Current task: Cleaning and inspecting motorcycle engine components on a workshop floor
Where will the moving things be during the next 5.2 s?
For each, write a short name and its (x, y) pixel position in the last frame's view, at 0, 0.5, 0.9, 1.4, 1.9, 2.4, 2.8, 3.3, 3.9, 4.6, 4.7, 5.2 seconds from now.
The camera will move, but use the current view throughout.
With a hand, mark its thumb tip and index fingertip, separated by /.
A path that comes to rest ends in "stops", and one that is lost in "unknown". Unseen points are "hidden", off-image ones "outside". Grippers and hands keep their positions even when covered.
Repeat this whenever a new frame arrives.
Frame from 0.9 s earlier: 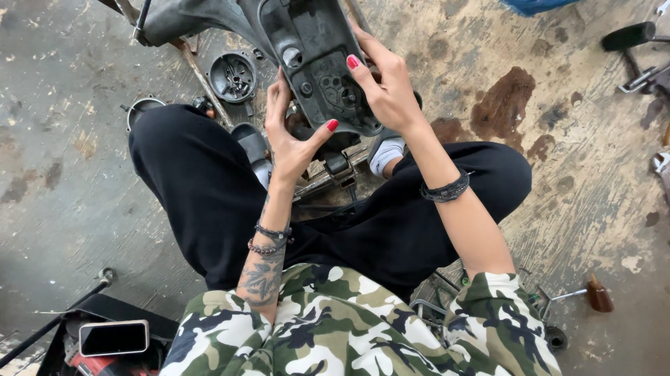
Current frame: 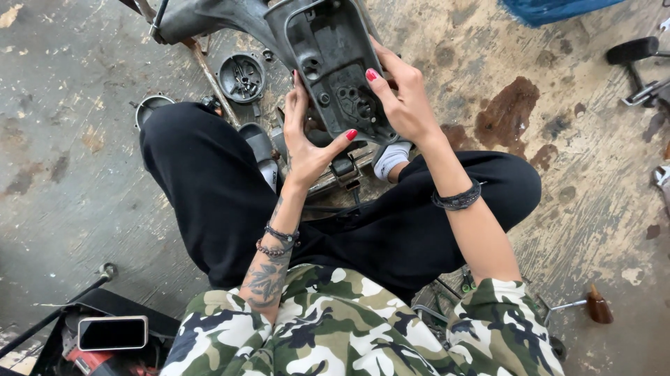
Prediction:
dark gray metal engine casing: (338, 68) (338, 61) (338, 59) (341, 56) (346, 56) (337, 63) (334, 65) (318, 67) (329, 68) (351, 55) (351, 54) (350, 45)
left hand: (356, 128)/(293, 71) (354, 123)/(289, 67) (352, 121)/(289, 66) (355, 117)/(289, 63) (362, 117)/(295, 59) (353, 122)/(289, 69) (350, 126)/(298, 81) (316, 118)/(280, 73) (288, 116)/(286, 77) (330, 94)/(304, 54) (331, 93)/(304, 53) (327, 85)/(304, 47)
right hand: (370, 70)/(364, 37) (369, 64)/(361, 33) (366, 61)/(359, 29) (368, 56)/(360, 25) (376, 56)/(369, 29) (366, 63)/(358, 31) (363, 65)/(352, 32) (351, 72)/(346, 33) (361, 70)/(355, 34) (382, 51)/(375, 26) (382, 52)/(375, 26) (380, 41)/(373, 11)

